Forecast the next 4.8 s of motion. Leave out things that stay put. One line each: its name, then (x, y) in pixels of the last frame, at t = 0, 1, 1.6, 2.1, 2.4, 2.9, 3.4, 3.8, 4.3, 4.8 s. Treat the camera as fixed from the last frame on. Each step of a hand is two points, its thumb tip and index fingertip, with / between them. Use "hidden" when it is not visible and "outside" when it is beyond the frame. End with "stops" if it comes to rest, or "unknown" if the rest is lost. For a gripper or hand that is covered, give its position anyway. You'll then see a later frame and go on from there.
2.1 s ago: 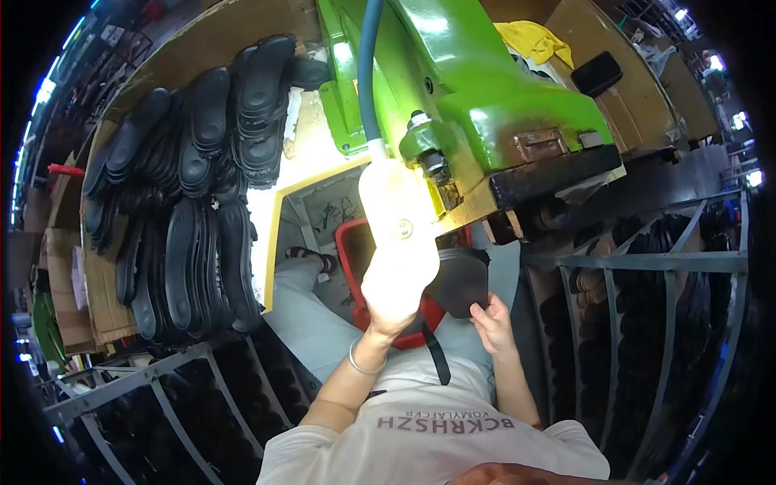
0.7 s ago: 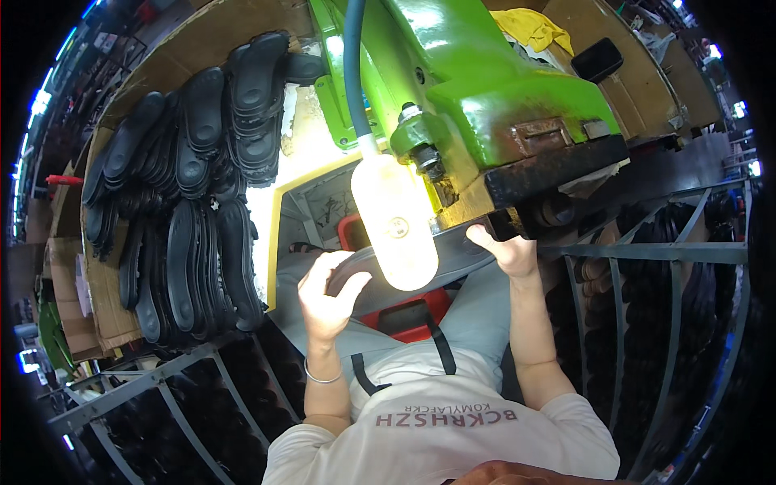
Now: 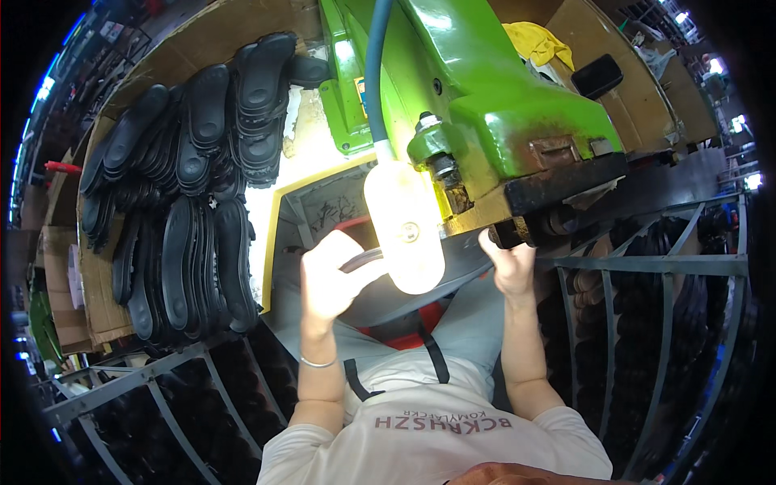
black rubber shoe sole: (424, 269) (491, 265) (454, 295) (493, 281) (470, 312) (450, 327) (461, 288) (452, 278) (576, 146) (553, 109)
black rubber shoe sole: (263, 73) (263, 73) (263, 73) (263, 73) (263, 73) (263, 73) (263, 73) (263, 73) (262, 75) (343, 271)
left hand: (383, 264)/(364, 256) (451, 292)/(445, 277) (430, 263)/(421, 261) (437, 314)/(434, 296) (442, 327)/(440, 315) (436, 347)/(413, 349) (462, 254)/(442, 247) (410, 245)/(395, 257) (274, 89)/(252, 81) (315, 304)/(253, 252)
right hand: (483, 234)/(486, 215) (540, 233)/(545, 221) (454, 235)/(467, 222) (551, 255)/(558, 237) (506, 305)/(515, 287) (465, 317)/(467, 306) (456, 324)/(452, 314) (481, 312)/(479, 299) (566, 207)/(563, 193) (476, 235)/(486, 202)

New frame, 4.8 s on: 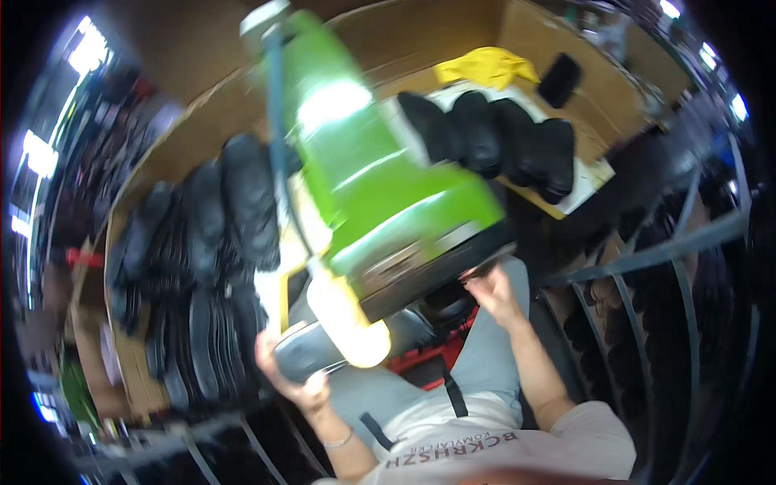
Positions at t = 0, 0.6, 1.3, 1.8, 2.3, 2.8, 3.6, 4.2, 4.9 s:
black rubber shoe sole: (339, 343) (453, 341) (451, 317) (406, 352) (439, 346) (486, 314) (407, 358) (601, 162) (563, 150)
left hand: (321, 373)/(264, 334) (436, 305)/(431, 307) (402, 332)/(392, 314) (385, 383)/(381, 367) (414, 327)/(409, 317) (441, 322)/(429, 303) (377, 376)/(359, 372) (334, 258)/(331, 251) (298, 186)/(291, 180)
right hand: (466, 283)/(473, 248) (449, 383)/(445, 355) (511, 268)/(520, 237) (423, 315)/(424, 283) (458, 393)/(454, 375) (551, 277)/(549, 263) (426, 313)/(433, 274) (635, 210)/(654, 202) (564, 193)/(580, 190)

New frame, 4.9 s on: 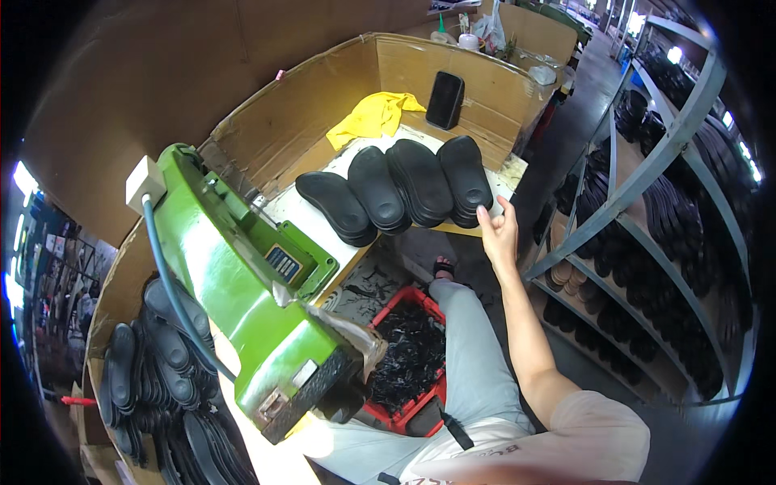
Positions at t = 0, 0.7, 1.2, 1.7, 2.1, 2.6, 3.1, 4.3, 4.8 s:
black rubber shoe sole: (182, 309) (300, 432) (412, 397) (426, 365) (386, 392) (360, 434) (420, 398) (424, 364) (359, 426)
left hand: (237, 299)/(229, 296) (300, 438)/(284, 437) (400, 372)/(397, 368) (385, 378)/(380, 377) (342, 413)/(330, 402) (369, 450)/(358, 439) (387, 378)/(381, 372) (382, 387)/(369, 381) (332, 441)/(325, 441)
right hand: (479, 213)/(496, 201) (398, 388)/(386, 362) (442, 428)/(430, 405) (489, 323)/(478, 294) (434, 309)/(420, 284) (380, 378)/(373, 360) (451, 423)/(437, 401) (463, 283)/(457, 267) (386, 372)/(378, 346)

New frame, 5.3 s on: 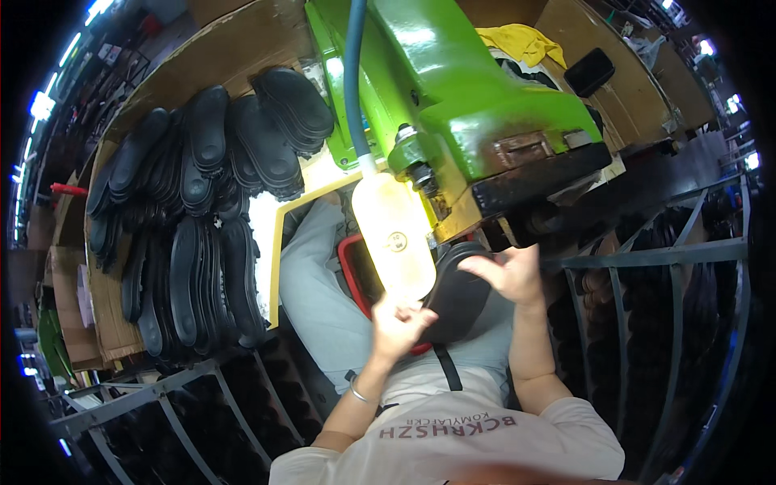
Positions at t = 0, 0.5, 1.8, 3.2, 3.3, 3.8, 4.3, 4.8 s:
black rubber shoe sole: (456, 291) (513, 267) (549, 113) stops
black rubber shoe sole: (296, 102) (296, 102) (292, 94) (505, 253) (524, 231) (538, 179) (536, 171) (481, 171)
left hand: (428, 308)/(421, 292) (404, 281)/(403, 290) (317, 135)/(297, 113) (446, 203)/(441, 184) (459, 136)/(445, 127) (457, 95)/(445, 85) (461, 92)/(437, 83) (453, 95)/(434, 79)
right hand: (466, 259)/(483, 223) (573, 234)/(592, 223) (443, 217)/(443, 211) (513, 237)/(513, 225) (518, 222)/(522, 207) (512, 169)/(513, 153) (512, 174)/(514, 159) (470, 171)/(472, 153)

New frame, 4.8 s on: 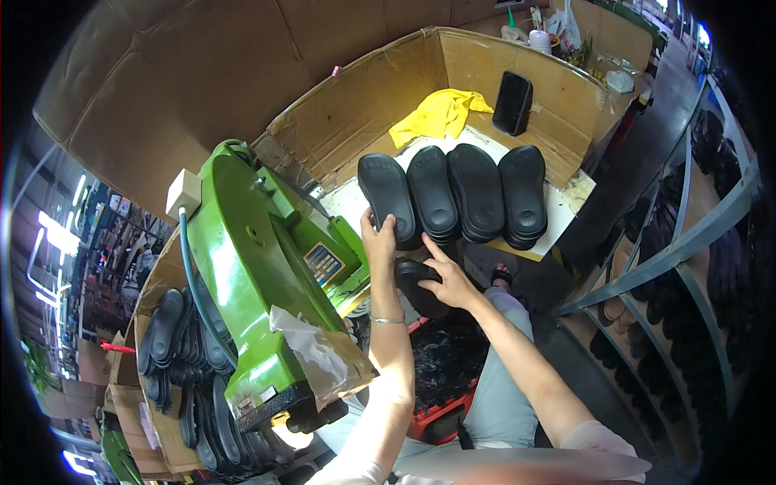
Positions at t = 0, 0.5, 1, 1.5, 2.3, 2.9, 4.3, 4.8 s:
black rubber shoe sole: (423, 289) (423, 291) (432, 290) (440, 306) (458, 320) (479, 321) (442, 377) (370, 431)
left hand: (388, 217)/(369, 207) (381, 223)/(365, 214) (382, 221)/(372, 217) (382, 219)/(368, 219) (418, 215)/(383, 202) (438, 285)/(399, 268) (398, 393)/(392, 385) (349, 446)/(343, 436)
right hand: (422, 287)/(419, 268) (422, 289)/(419, 271) (426, 289)/(423, 271) (445, 308)/(445, 290) (463, 317)/(463, 292) (492, 313)/(497, 298) (492, 316)/(487, 287) (401, 386)/(398, 359)

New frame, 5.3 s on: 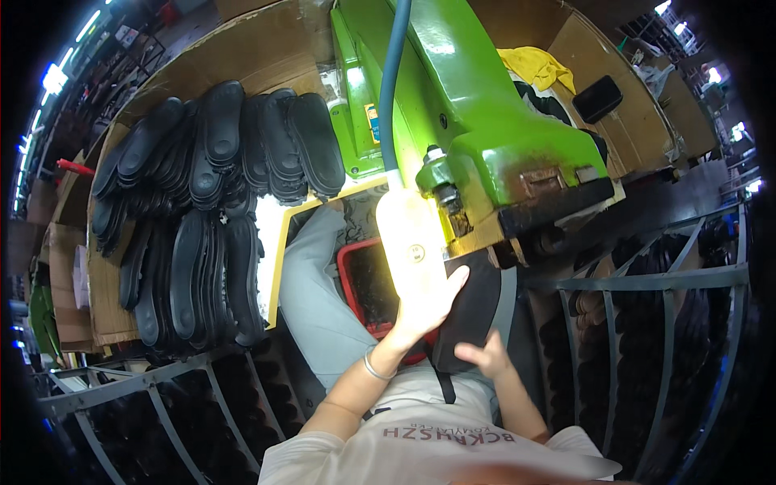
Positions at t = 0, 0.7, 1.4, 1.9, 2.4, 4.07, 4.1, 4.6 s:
black rubber shoe sole: (468, 309) (423, 303) (453, 311) (455, 291) (412, 327) hidden hidden hidden
black rubber shoe sole: (318, 143) (318, 143) (318, 143) (318, 143) (318, 143) (309, 142) (307, 147) (426, 321)
left hand: (455, 270)/(448, 271) (373, 306)/(368, 291) (442, 275)/(434, 270) (409, 284)/(396, 268) (379, 360)/(367, 351) (325, 178)/(296, 171) (320, 182)/(292, 174) (420, 297)/(411, 282)
right hand: (462, 342)/(462, 314) (491, 252)/(490, 220) (456, 342)/(458, 319) (539, 239)/(544, 230) (434, 272)/(451, 245) (471, 218)/(470, 217) (465, 225)/(465, 224) (431, 351)/(425, 317)

